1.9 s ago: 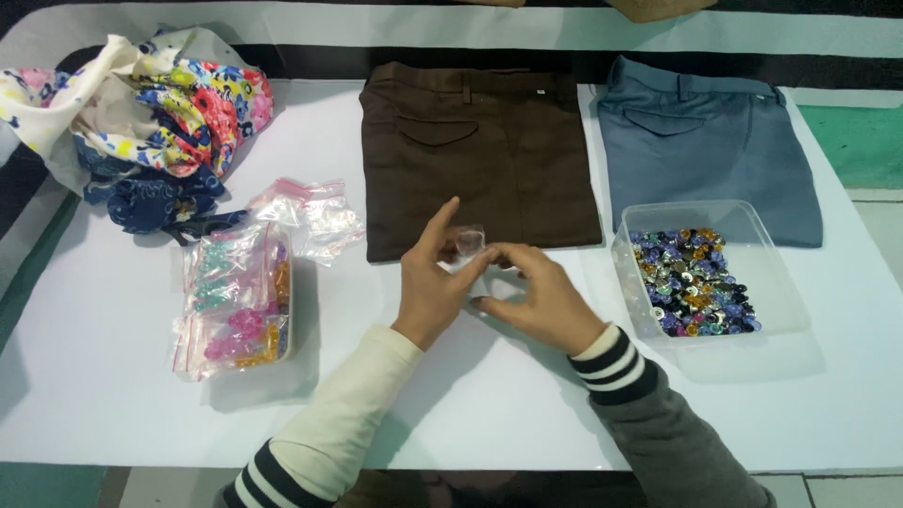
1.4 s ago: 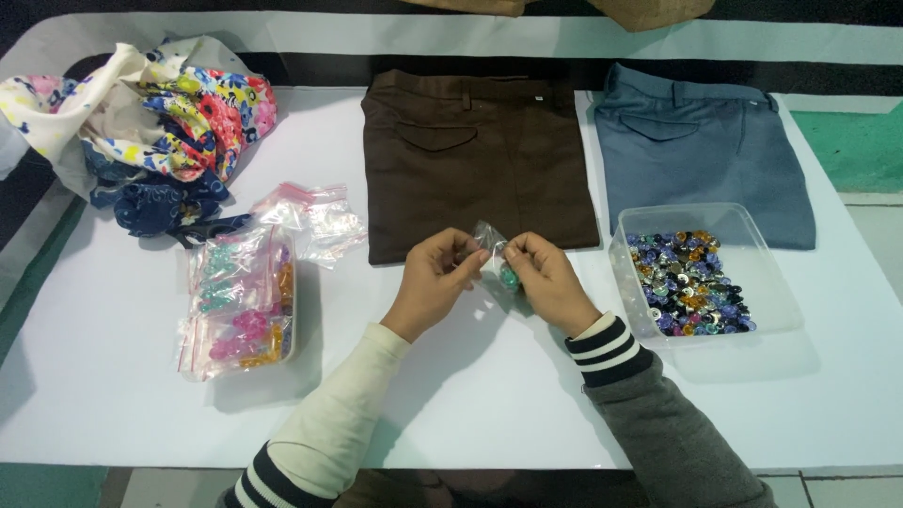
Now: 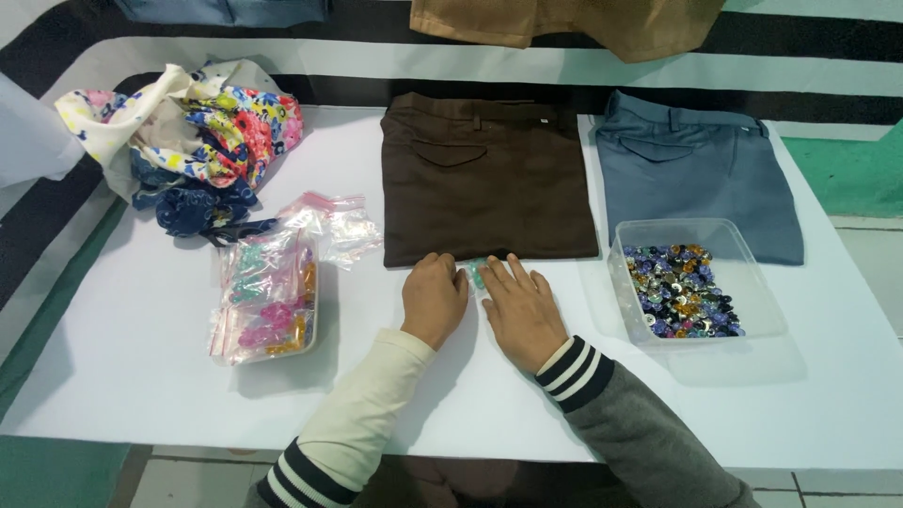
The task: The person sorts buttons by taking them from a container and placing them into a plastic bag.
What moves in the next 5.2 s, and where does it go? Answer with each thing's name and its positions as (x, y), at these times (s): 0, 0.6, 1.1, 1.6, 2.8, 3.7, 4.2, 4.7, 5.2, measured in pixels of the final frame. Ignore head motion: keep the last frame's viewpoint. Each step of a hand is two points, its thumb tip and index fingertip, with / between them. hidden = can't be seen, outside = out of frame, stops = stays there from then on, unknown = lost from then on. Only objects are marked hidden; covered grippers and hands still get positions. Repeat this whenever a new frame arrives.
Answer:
small plastic bag of green buttons: (478, 277) (472, 293) (419, 294) (289, 293) (258, 316) (249, 329) stops
left hand: (457, 275)/(451, 282) (451, 282)/(443, 300) (410, 318)/(406, 295) (243, 314)/(219, 299) (317, 305)/(316, 270) (610, 292)/(617, 286) (622, 270)/(623, 275) (617, 252)/(624, 252) (609, 265)/(602, 263)
right hand: (486, 299)/(482, 273) (462, 306)/(459, 277) (406, 285)/(406, 278) (281, 302)/(291, 277) (321, 327)/(339, 277) (635, 312)/(635, 286) (682, 278)/(674, 262) (668, 283)/(648, 273) (649, 281)/(634, 277)

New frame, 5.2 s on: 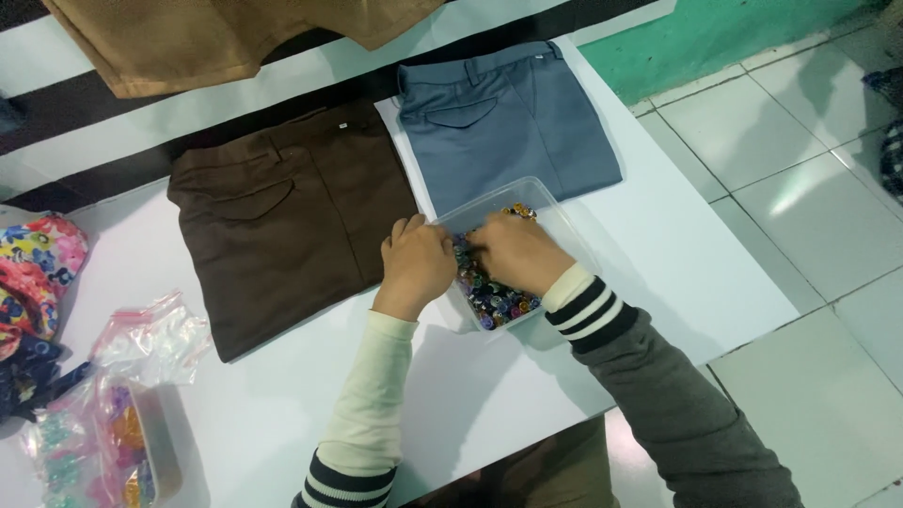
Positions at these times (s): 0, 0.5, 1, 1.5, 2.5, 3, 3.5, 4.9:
left hand: (446, 250)/(444, 246) (447, 255)/(443, 250) (446, 253)/(448, 248) (446, 255)/(448, 251) (449, 217)/(449, 204) (457, 233)/(463, 215) (466, 239)/(473, 222) (303, 366)/(301, 348)
right hand: (487, 252)/(476, 251) (484, 273)/(480, 276) (502, 264)/(491, 267) (506, 261)/(501, 271) (470, 235)/(470, 221) (510, 245)/(498, 247) (508, 250)/(510, 258) (310, 361)/(305, 349)

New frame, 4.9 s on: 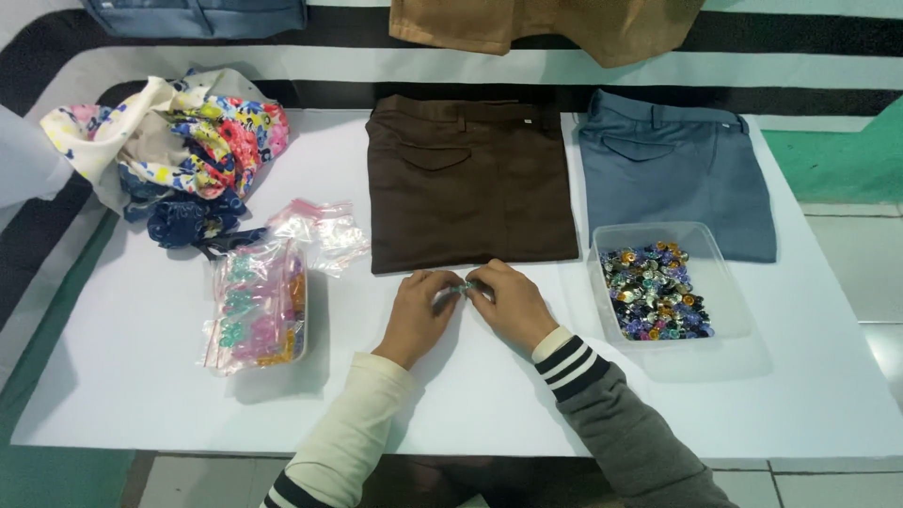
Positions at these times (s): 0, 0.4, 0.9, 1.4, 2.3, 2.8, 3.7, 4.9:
left hand: (455, 297)/(460, 281) (454, 294)/(453, 259) (494, 282)/(498, 259) (619, 269)/(620, 255) (632, 254)/(630, 254) (640, 253)/(649, 259) (618, 235)/(627, 246) (622, 238)/(633, 241)
right hand: (473, 293)/(468, 282) (474, 296)/(472, 281) (517, 354)/(507, 328) (668, 283)/(662, 278) (686, 253)/(678, 249) (710, 254)/(686, 248) (655, 282)/(651, 272) (644, 268)/(636, 261)

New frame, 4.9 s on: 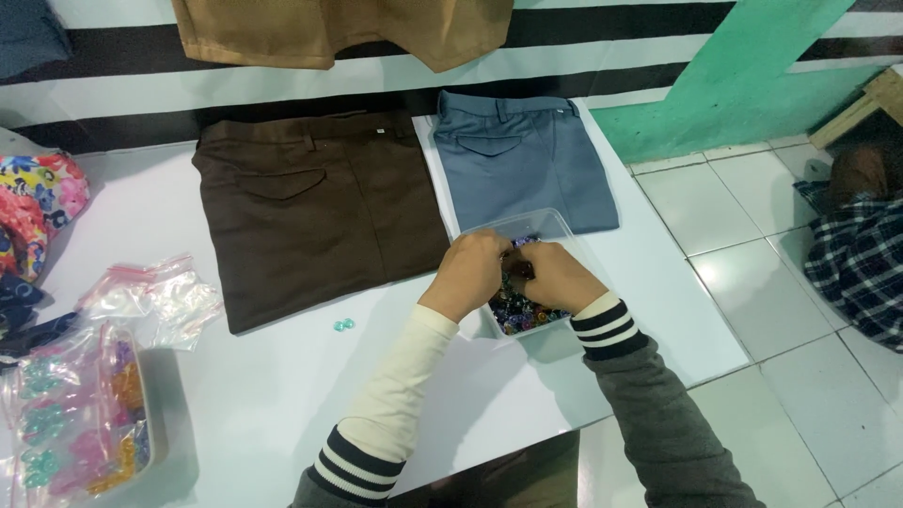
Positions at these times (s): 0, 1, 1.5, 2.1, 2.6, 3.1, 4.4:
left hand: (492, 253)/(504, 252) (513, 252)/(517, 245) (514, 257)/(520, 249) (511, 258)/(512, 260) (511, 258)/(512, 259) (404, 328)/(408, 319) (337, 346)/(331, 349)
right hand: (519, 279)/(512, 272) (531, 268)/(526, 259) (548, 250)/(542, 247) (542, 264)/(542, 265) (531, 256)/(521, 251) (419, 325)/(422, 313) (367, 343)/(363, 339)

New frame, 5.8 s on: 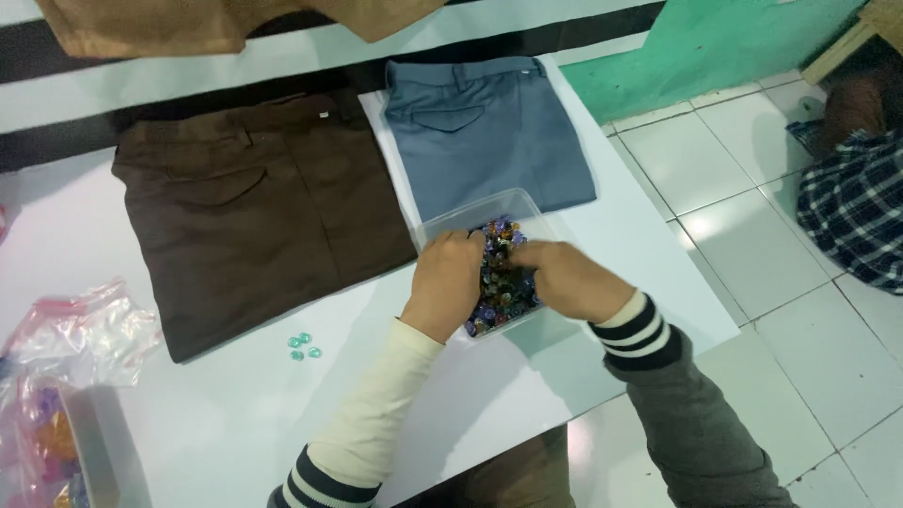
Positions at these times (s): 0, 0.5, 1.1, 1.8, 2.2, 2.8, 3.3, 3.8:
left hand: (463, 266)/(473, 254) (476, 271)/(478, 271) (477, 246)/(493, 246) (479, 263)/(496, 258) (455, 251)/(475, 242) (501, 247)/(511, 233) (475, 241)/(484, 230) (466, 244)/(473, 235)
right hand: (541, 266)/(507, 260) (529, 282)/(516, 274) (545, 262)/(535, 259) (538, 271)/(538, 277) (513, 267)/(523, 270) (512, 231)/(503, 238) (509, 287)/(501, 282) (511, 274)/(509, 278)

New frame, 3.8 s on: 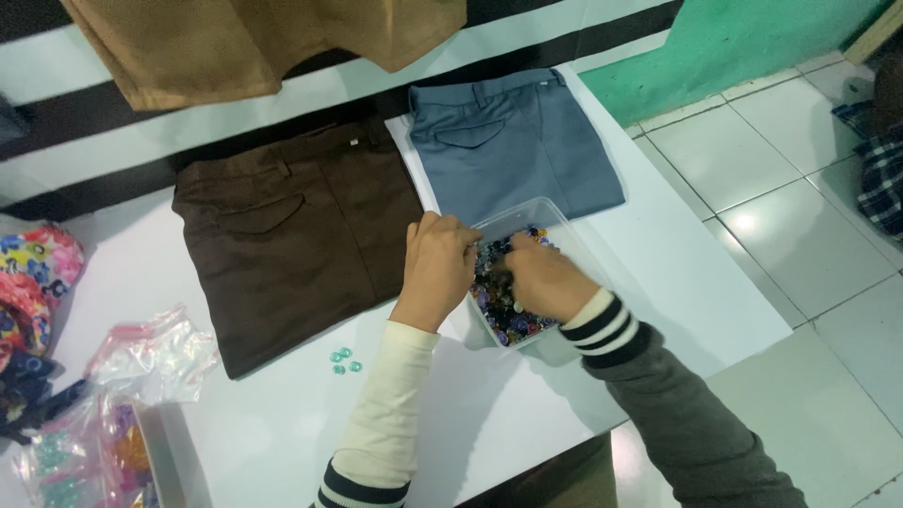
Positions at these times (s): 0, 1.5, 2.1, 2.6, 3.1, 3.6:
left hand: (471, 250)/(479, 241) (465, 245)/(476, 237) (492, 246)/(500, 226) (488, 243)/(486, 235) (490, 254)/(493, 252) (502, 267)/(507, 256)
right hand: (519, 278)/(519, 282) (486, 262)/(497, 269) (511, 228)/(496, 229) (528, 262)/(512, 249) (525, 255)/(511, 248) (534, 259)/(511, 240)

